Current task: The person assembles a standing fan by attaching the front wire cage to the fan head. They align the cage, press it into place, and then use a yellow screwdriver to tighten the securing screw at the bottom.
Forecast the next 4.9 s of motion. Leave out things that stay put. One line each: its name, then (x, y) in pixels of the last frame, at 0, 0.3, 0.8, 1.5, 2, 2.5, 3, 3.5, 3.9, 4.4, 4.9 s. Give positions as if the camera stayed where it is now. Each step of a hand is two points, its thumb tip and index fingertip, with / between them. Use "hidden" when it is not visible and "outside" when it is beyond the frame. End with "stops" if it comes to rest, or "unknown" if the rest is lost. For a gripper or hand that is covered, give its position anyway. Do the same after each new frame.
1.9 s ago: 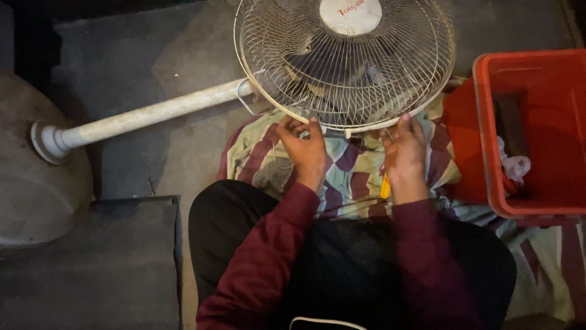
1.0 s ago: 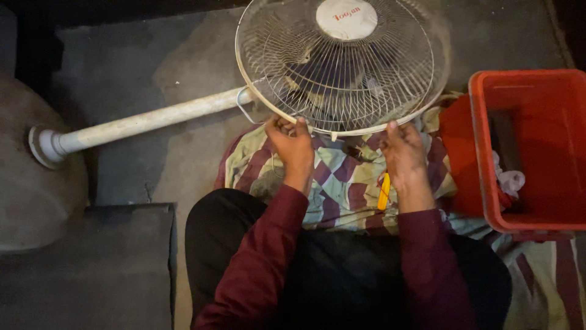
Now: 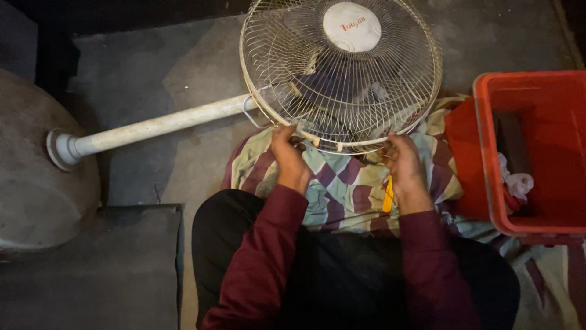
white wire front fan cage: (342, 53) (342, 64) (343, 65) (346, 67) (343, 63) stops
left hand: (294, 126)/(291, 126) (292, 126)/(290, 128) (316, 140)/(301, 138) (315, 139)/(291, 133) (314, 131)/(296, 126) (315, 132)/(291, 124) (309, 135)/(294, 129) (324, 138)/(311, 136) (330, 142)/(315, 139) (334, 147)/(318, 140) (336, 148)/(318, 140)
right hand: (393, 135)/(390, 137) (389, 143)/(386, 142) (387, 140)/(386, 139) (394, 142)/(390, 139) (383, 144)/(396, 142) (377, 137)/(377, 140) (381, 138)/(375, 140) (350, 144)/(347, 147) (351, 150)/(349, 152) (357, 150)/(349, 151) (351, 155)/(350, 157)

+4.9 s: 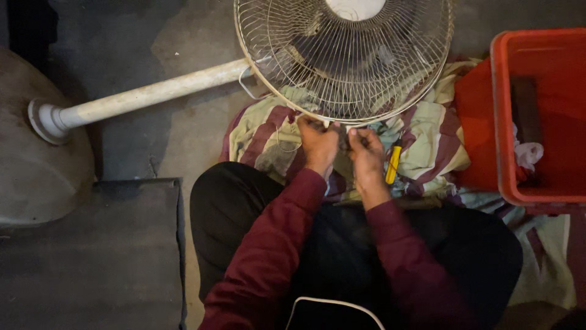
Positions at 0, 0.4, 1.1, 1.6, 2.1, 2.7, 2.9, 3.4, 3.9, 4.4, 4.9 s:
white wire front fan cage: (345, 26) (345, 27) (351, 16) (350, 16) (362, 14) (362, 14) (362, 14) (350, 22) (348, 32) (348, 30) (350, 25)
yellow screwdriver: (395, 158) (395, 158) (399, 151) (378, 142) (364, 136) (326, 118) (312, 126) (311, 128) (334, 133) (339, 133) (341, 130)
left hand: (337, 125)/(318, 115) (335, 128)/(316, 116) (358, 109)/(334, 106) (373, 113)/(348, 109) (362, 144)/(365, 132) (337, 128)/(335, 118) (337, 126)/(327, 116) (337, 123)/(326, 120) (353, 132)/(344, 130) (351, 133)/(351, 121) (355, 132)/(354, 122)
right hand: (353, 132)/(353, 134) (352, 132)/(348, 138) (394, 152)/(410, 147) (385, 144)/(382, 149) (384, 141)/(383, 138) (394, 113)/(380, 115) (398, 100)/(380, 107) (400, 97)/(395, 104) stops

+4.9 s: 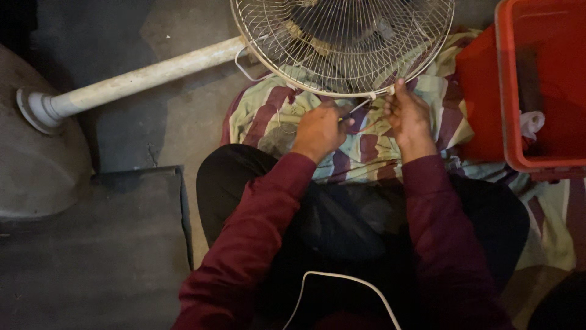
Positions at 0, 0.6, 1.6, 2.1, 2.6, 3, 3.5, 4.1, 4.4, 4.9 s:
white wire front fan cage: (342, 7) (341, 11) (337, 5) (336, 10) (336, 10) (336, 10) (335, 15) (336, 23) (337, 26) (339, 28)
yellow screwdriver: (337, 120) (340, 120) (338, 124) (337, 123) (346, 125) (339, 128) (344, 129) (338, 135) stops
left hand: (351, 122)/(350, 111) (355, 124)/(350, 112) (354, 120)/(356, 110) (354, 120)/(357, 111) (359, 124)/(360, 115) (360, 123)/(357, 116) (355, 127)/(361, 116) (352, 136)/(362, 119) stops
right hand: (400, 82)/(394, 91) (400, 83)/(397, 93) (399, 92)/(397, 95) (396, 95)/(395, 97) (398, 95)/(394, 99) (399, 96)/(393, 100) (404, 102)/(396, 101) (402, 105)/(395, 105) stops

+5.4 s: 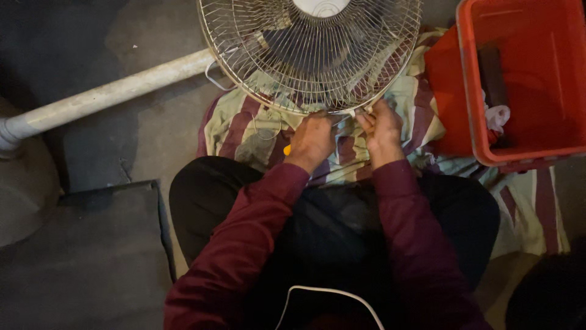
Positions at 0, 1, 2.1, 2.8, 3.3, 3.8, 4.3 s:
white wire front fan cage: (311, 24) (307, 23) (306, 22) (303, 21) (313, 2) outside outside
yellow screwdriver: (317, 132) (316, 131) (323, 137) (324, 135) (331, 135) (424, 64) (380, 48)
left hand: (330, 135)/(335, 123) (332, 134)/(340, 114) (338, 133)/(342, 119) (338, 134)/(340, 120) (344, 114)/(341, 103) (276, 41)/outside (266, 41)/(240, 6)
right hand: (378, 99)/(373, 98) (371, 101)/(371, 97) (372, 98)/(369, 100) (370, 97)/(368, 100) (378, 110)/(364, 106) (393, 71)/(401, 68) (374, 68)/(390, 46)

